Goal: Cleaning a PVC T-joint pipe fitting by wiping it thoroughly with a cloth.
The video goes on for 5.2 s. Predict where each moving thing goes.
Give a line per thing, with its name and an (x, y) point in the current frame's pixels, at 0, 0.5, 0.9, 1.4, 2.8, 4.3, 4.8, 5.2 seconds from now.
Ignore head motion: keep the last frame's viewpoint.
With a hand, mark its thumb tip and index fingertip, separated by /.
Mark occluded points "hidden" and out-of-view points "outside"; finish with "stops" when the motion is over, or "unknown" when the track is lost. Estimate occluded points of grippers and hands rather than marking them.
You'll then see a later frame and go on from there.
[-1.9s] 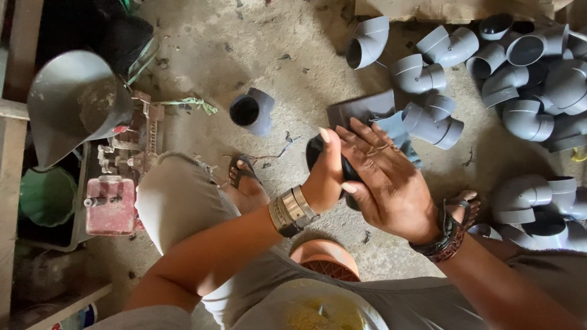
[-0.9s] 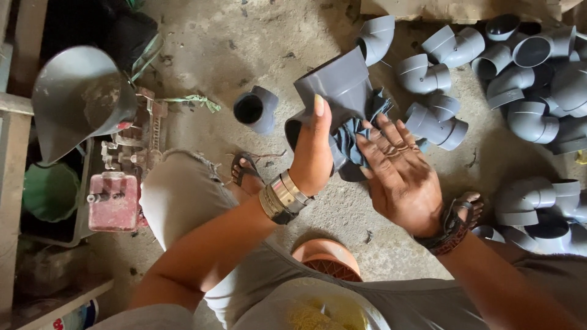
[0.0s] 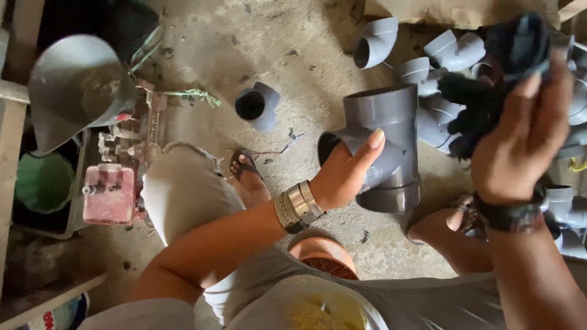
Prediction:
large gray PVC T-joint: (382, 149) (357, 126) (365, 137) (384, 146) (332, 121) (382, 112) (394, 148) (394, 151)
dark blue-gray cloth: (495, 82) (377, 127) (405, 120) (430, 177) (380, 126) (398, 197) (429, 198) (429, 144)
left hand: (380, 136)/(377, 161) (340, 139)/(349, 115) (363, 136)/(361, 121) (348, 155)/(354, 126) (306, 79)/(319, 90) (325, 72)/(368, 76) (356, 126)/(370, 113) (377, 150)/(385, 132)
right hand: (521, 87)/(542, 56) (390, 142)/(388, 107) (409, 123)/(404, 106) (423, 165)/(444, 159) (342, 162)/(349, 127) (424, 157)/(425, 130) (391, 206)/(383, 156) (452, 121)/(455, 106)

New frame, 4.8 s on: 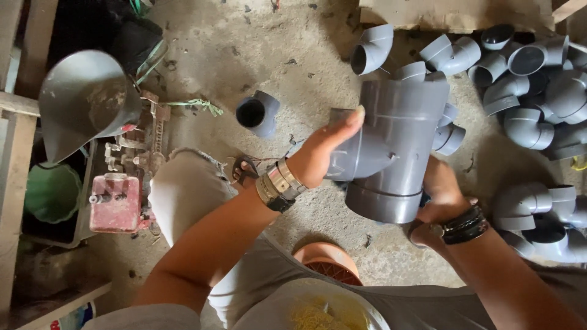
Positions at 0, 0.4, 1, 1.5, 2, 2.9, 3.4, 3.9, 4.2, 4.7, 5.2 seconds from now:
large gray PVC T-joint: (390, 148) (390, 152) (374, 152) (374, 153) (375, 134) (374, 134) (385, 139) (362, 116) (358, 125) (373, 161) (373, 151)
dark blue-gray cloth: (425, 197) (423, 145) (402, 115) (398, 108) (425, 104) (420, 116) (433, 108) (404, 114) (382, 121) (401, 109) (409, 102)
left hand: (352, 129)/(366, 116) (373, 151)/(381, 134) (387, 136)/(390, 139) (395, 163)/(394, 144) (375, 150)/(369, 141) (391, 149)/(390, 141) (374, 137)/(373, 128) (318, 79)/(324, 74) (345, 94)/(357, 100) (382, 163)/(392, 138) (370, 131)/(351, 159)
right hand: (387, 205)/(379, 157) (444, 121)/(448, 107) (379, 159)/(372, 128) (405, 135)/(405, 97) (426, 120)/(430, 108) (419, 139)/(423, 108) (439, 113)/(434, 95) (419, 133)/(415, 103) (390, 151)/(393, 114) (392, 138)/(385, 107) (413, 132)/(412, 100)

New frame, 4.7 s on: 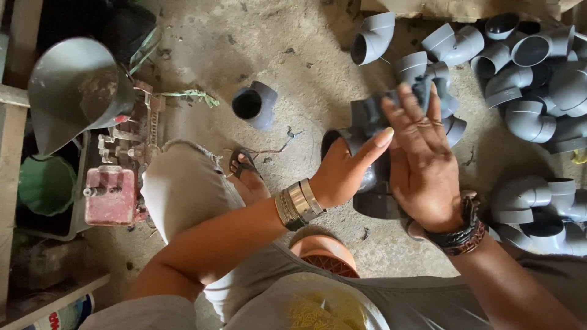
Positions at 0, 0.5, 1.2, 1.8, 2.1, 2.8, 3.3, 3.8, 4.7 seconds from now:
large gray PVC T-joint: (374, 156) (375, 146) (371, 161) (368, 132) (365, 114) (340, 108) (345, 105) (392, 128) (392, 113)
dark blue-gray cloth: (404, 103) (413, 95) (380, 108) (408, 94) (408, 100) (379, 131) (384, 119) (429, 179) (436, 144)
left hand: (383, 158)/(393, 132) (372, 125)/(351, 154) (395, 140)/(352, 169) (352, 94)/(332, 137) (331, 87)/(340, 94) (311, 119)/(319, 74) (354, 109)/(330, 149) (371, 165)/(379, 128) (327, 70)/(336, 102)
right hand: (394, 132)/(387, 101) (417, 126)/(416, 92) (396, 131)/(375, 106) (417, 122)/(427, 88) (416, 132)/(419, 103) (356, 167)/(353, 140) (392, 136)/(398, 110) (432, 133)/(432, 132) (416, 183)/(472, 108)

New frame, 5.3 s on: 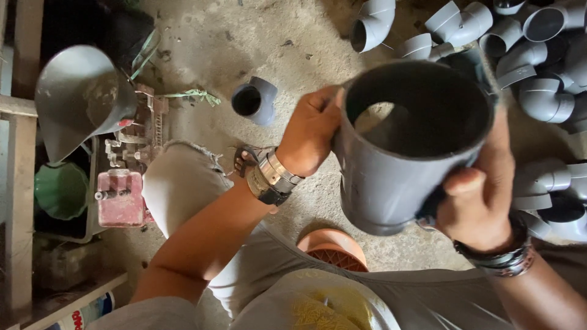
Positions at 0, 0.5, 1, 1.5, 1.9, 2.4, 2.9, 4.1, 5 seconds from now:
large gray PVC T-joint: (404, 147) (410, 185) (405, 181) (428, 156) (429, 182) (427, 207) (416, 119) (383, 90) (379, 97)
dark blue-gray cloth: (468, 69) (483, 135) (486, 121) (475, 89) (447, 105) (397, 118) (403, 207) (412, 173) (454, 158)
left hand: (350, 93)/(357, 110) (377, 118)/(373, 141) (378, 117)/(393, 100) (392, 213)/(418, 101) (368, 234)/(426, 127) (374, 262)/(426, 162) (385, 196)/(380, 153) (374, 142)/(358, 82) (349, 154)/(343, 93)
right hand: (473, 181)/(450, 88) (547, 193)/(502, 112) (567, 100)/(498, 91) (526, 54)/(534, 30) (458, 68)/(454, 85) (410, 92)/(403, 135) (407, 125)/(402, 141) (414, 146)/(415, 115) (447, 113)/(446, 80)

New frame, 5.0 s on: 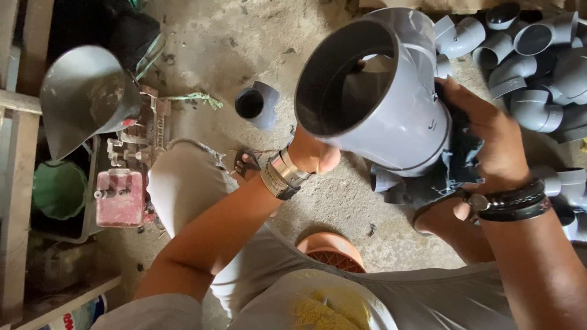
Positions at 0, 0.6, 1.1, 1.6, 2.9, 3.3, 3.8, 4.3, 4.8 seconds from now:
large gray PVC T-joint: (381, 96) (391, 118) (397, 88) (384, 67) (372, 119) (363, 118) (369, 104) (359, 102) (332, 89)
dark blue-gray cloth: (451, 156) (447, 182) (446, 167) (468, 113) (387, 103) (402, 71) (402, 104) (391, 96) (364, 88)
left hand: (353, 147)/(348, 90) (346, 144)/(352, 123) (354, 98)/(368, 90) (341, 94)/(354, 70) (362, 116)/(382, 109) (386, 151)/(363, 159) (379, 142)/(374, 137) (373, 102)/(360, 108) (360, 76)/(353, 100)
right hand: (444, 113)/(443, 82) (437, 141)/(429, 122) (431, 111)/(421, 95) (500, 66)/(504, 40) (363, 144)/(358, 112) (384, 91)/(385, 61) (424, 64)/(407, 57) (387, 91)/(403, 75) (353, 115)/(370, 84)

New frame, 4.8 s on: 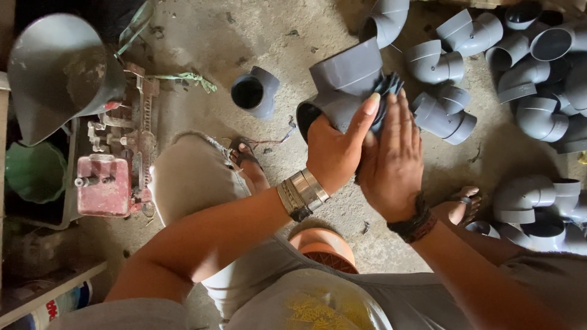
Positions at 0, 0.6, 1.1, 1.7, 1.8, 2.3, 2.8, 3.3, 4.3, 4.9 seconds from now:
large gray PVC T-joint: (349, 101) (381, 112) (405, 128) (373, 118) (361, 121) (333, 127) (337, 116) (371, 126) (363, 134) (372, 175)
dark blue-gray cloth: (383, 101) (413, 145) (430, 166) (404, 119) (389, 125) (374, 127) (371, 121) (402, 107) (381, 98) (378, 144)
left hand: (387, 96)/(369, 113) (392, 145)/(377, 142) (375, 148)/(364, 145) (385, 115)/(370, 128) (373, 129)/(368, 107) (367, 119)/(362, 80) (385, 111)/(369, 87) (405, 157)/(382, 138) (408, 118)/(383, 139) (419, 193)/(385, 179)
right hand: (369, 130)/(390, 96) (421, 127)/(419, 102) (434, 128)/(426, 115) (421, 112)/(418, 93) (395, 114)/(396, 106) (345, 154)/(355, 124) (358, 143)/(367, 111) (408, 106)/(413, 86) (367, 138)/(369, 106) (386, 139)/(377, 117)

